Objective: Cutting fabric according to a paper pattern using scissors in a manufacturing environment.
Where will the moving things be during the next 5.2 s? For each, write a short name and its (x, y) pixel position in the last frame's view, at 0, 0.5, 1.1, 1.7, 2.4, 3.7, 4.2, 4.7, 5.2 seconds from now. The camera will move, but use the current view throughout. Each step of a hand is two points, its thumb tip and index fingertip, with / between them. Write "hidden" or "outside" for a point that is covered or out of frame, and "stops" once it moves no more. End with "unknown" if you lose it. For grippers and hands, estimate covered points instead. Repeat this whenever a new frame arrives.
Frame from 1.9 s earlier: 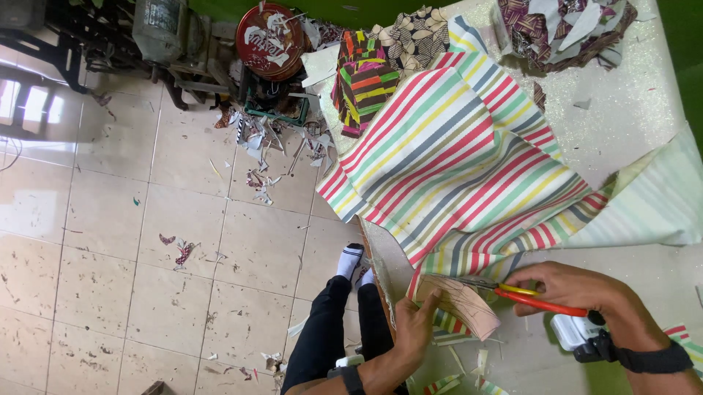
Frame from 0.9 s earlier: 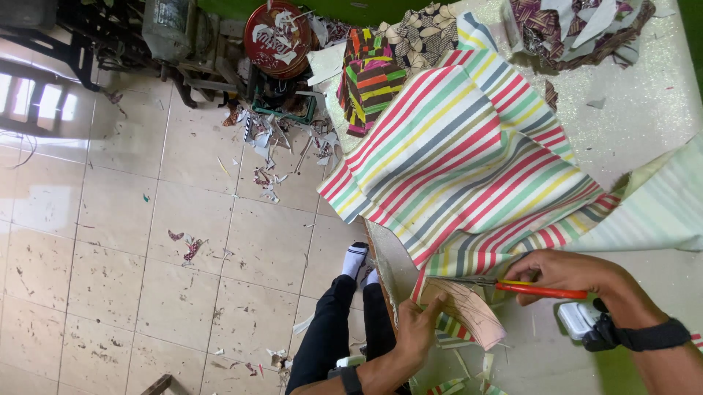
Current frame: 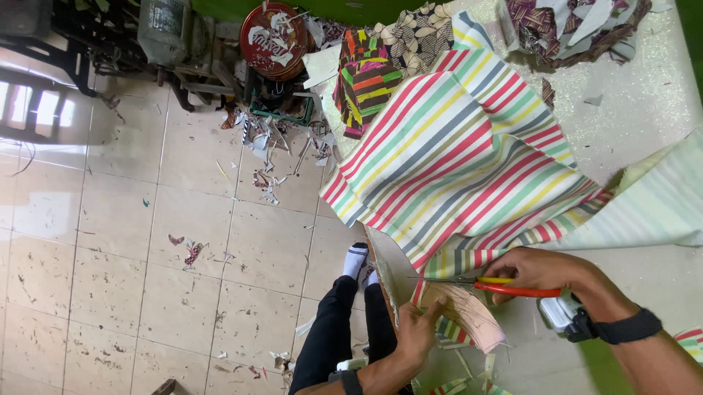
scissors with red and yellow handles: (483, 283) (472, 288) (527, 318) outside outside outside outside outside outside
pink paper pattern with striped fabric piece: (466, 311) (468, 319) (471, 309) (538, 393) outside outside outside outside outside
left hand: (444, 298)/(450, 307) (449, 308)/(443, 328) (462, 294)/(453, 321) (535, 381)/(536, 382) outside outside outside outside outside
right hand: (494, 305)/(488, 289) (480, 301)/(479, 296) (512, 348)/(517, 316) outside outside outside outside outside outside

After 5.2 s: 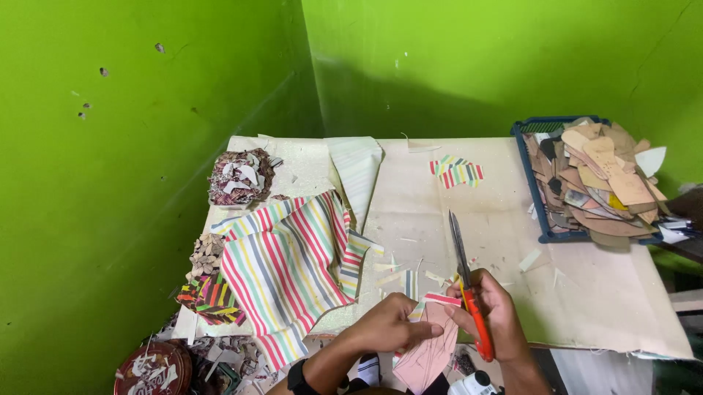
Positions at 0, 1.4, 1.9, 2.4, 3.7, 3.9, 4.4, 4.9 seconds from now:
scissors with red and yellow handles: (468, 289) (470, 275) (486, 305) (507, 309) (524, 294) (521, 297) (528, 301) (517, 304)
pink paper pattern with striped fabric piece: (429, 346) (400, 267) (403, 247) (446, 248) (469, 262) (473, 262) (479, 264) (469, 271)
left hand: (439, 333)/(413, 346) (425, 273)/(418, 258) (432, 254)/(418, 238) (478, 248)/(462, 236) (498, 254)/(478, 245) (502, 255)/(483, 246) (510, 259)/(493, 251) (500, 269)/(487, 258)
right hand: (448, 308)/(458, 288) (439, 271)/(455, 270) (484, 325)/(467, 296) (507, 316)/(486, 303) (527, 314)/(514, 301) (520, 317)/(517, 305) (527, 321)/(524, 306) (512, 325)/(513, 310)

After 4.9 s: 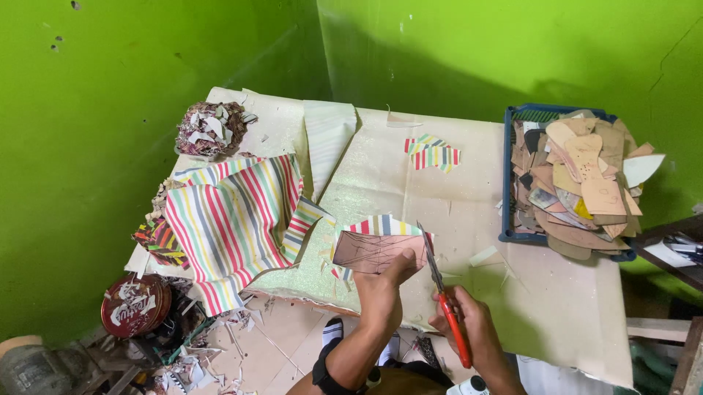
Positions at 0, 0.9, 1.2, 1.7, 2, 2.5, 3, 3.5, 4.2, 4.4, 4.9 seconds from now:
scissors with red and yellow handles: (442, 294) (380, 284) (362, 277) (346, 275) (348, 273) (348, 270) (407, 256) (432, 244) (443, 297) stops
pink paper pattern with striped fabric piece: (379, 250) (322, 233) (307, 228) (292, 227) (292, 227) (298, 224) (343, 245) (384, 232) (378, 217) (391, 225) (394, 232)
left hand: (408, 254)/(402, 241) (342, 241)/(341, 231) (325, 237)/(325, 227) (309, 236)/(310, 226) (309, 236)/(309, 226) (314, 234)/(314, 224) (342, 264)/(347, 250) (387, 250)/(389, 246) (390, 232)/(389, 236) (403, 241)/(402, 243) (405, 247)/(403, 248)
right hand: (430, 313)/(436, 299) (364, 306)/(375, 285) (342, 303)/(359, 283) (329, 307)/(341, 276) (329, 304)/(345, 280) (333, 299)/(346, 272) (380, 272)/(387, 255) (402, 254)/(415, 242) (446, 306)/(434, 295) (453, 288)/(435, 292) (462, 319)/(430, 301)

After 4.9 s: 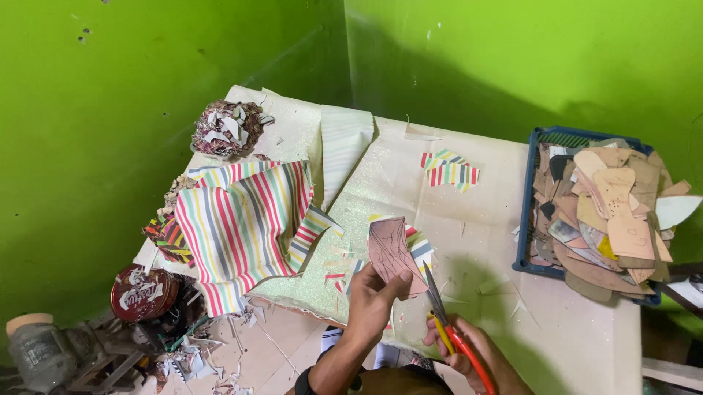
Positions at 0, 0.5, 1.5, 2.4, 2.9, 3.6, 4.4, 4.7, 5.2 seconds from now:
scissors with red and yellow handles: (445, 325) (443, 323) (439, 324) (437, 323) (433, 320) (433, 317) (428, 313) (428, 311) (470, 319)
pink paper pattern with striped fabric piece: (395, 256) (393, 256) (382, 259) (389, 269) (391, 270) (392, 272) (394, 274) (392, 272) (382, 259)
left hand: (406, 273)/(404, 273) (405, 272)/(402, 274) (394, 274)/(394, 270) (401, 283)/(401, 282) (403, 284)/(402, 281) (404, 289)/(404, 286) (406, 290)/(408, 287) (404, 287)/(404, 284) (397, 275)/(395, 273)
right hand: (460, 356)/(430, 327) (443, 351)/(435, 332) (446, 326)/(435, 335) (448, 372)/(429, 329) (445, 365)/(425, 326) (423, 350)/(425, 325) (433, 356)/(420, 319) (432, 352)/(420, 318) (451, 336)/(454, 310)

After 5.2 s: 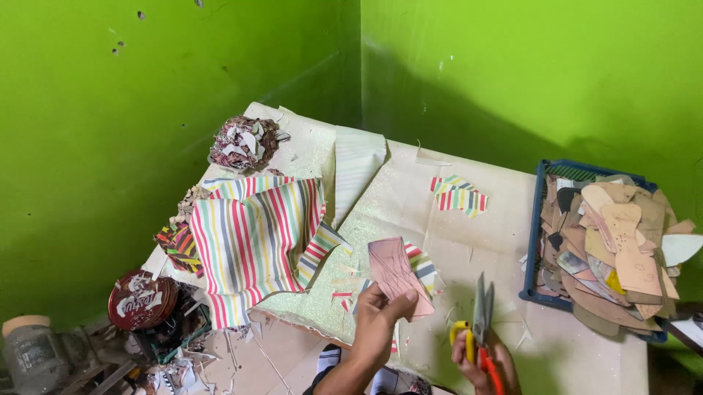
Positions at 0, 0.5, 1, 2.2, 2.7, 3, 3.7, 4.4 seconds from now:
scissors with red and yellow handles: (481, 345) (482, 311) (479, 311) (468, 369) (460, 368) (460, 372) (458, 378) (449, 375)
pink paper pattern with striped fabric piece: (398, 278) (423, 293) (429, 299) (409, 308) (426, 328) (426, 330) (426, 337) (416, 337)
left hand: (412, 294)/(410, 293) (439, 311)/(441, 309) (439, 312)/(441, 308) (405, 297)/(397, 278) (420, 314)/(413, 294) (420, 317)/(414, 301) (419, 322)/(413, 303) (411, 324)/(405, 308)
right hand: (462, 360)/(464, 334) (451, 319)/(465, 307) (455, 324)/(468, 315) outside/(466, 378) (457, 382)/(444, 370) outside/(451, 384) outside/(443, 380) (440, 392)/(434, 364)

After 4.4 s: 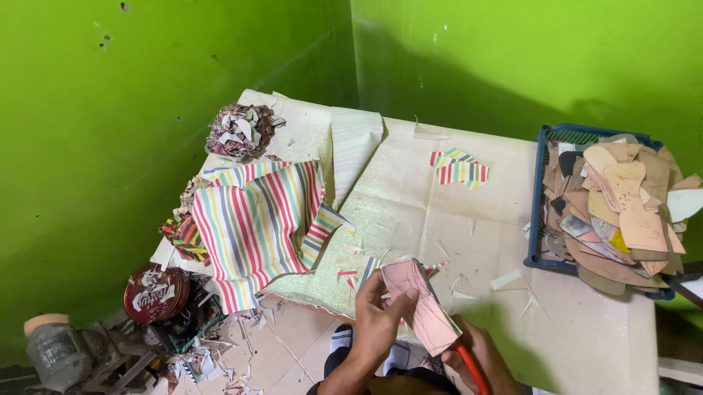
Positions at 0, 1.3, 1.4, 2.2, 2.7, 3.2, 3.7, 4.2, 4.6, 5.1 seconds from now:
scissors with red and yellow handles: (455, 341) (455, 341) (455, 341) (455, 337) (454, 336) (455, 333) (458, 310) (461, 296) (462, 292) (428, 298)
pink paper pattern with striped fabric piece: (420, 305) (423, 309) (422, 309) (419, 304) (419, 305) (419, 307) (414, 299) (416, 291) (413, 289) (378, 285)
left hand: (414, 292)/(408, 278) (416, 296)/(419, 287) (416, 295)/(419, 285) (415, 291)/(410, 270) (414, 291)/(409, 269) (415, 292)/(412, 272) (406, 285)/(402, 264) (408, 278)/(406, 260) (399, 279)/(399, 256) (355, 274)/(365, 242)
right hand: (446, 356)/(440, 332) (439, 359)/(437, 323) (436, 357)/(436, 322) (449, 351)/(426, 320) (443, 352)/(429, 317) (444, 355)/(433, 318) (456, 342)/(444, 307) (444, 312)/(445, 299) (440, 309)/(445, 300) (409, 312)/(416, 303)

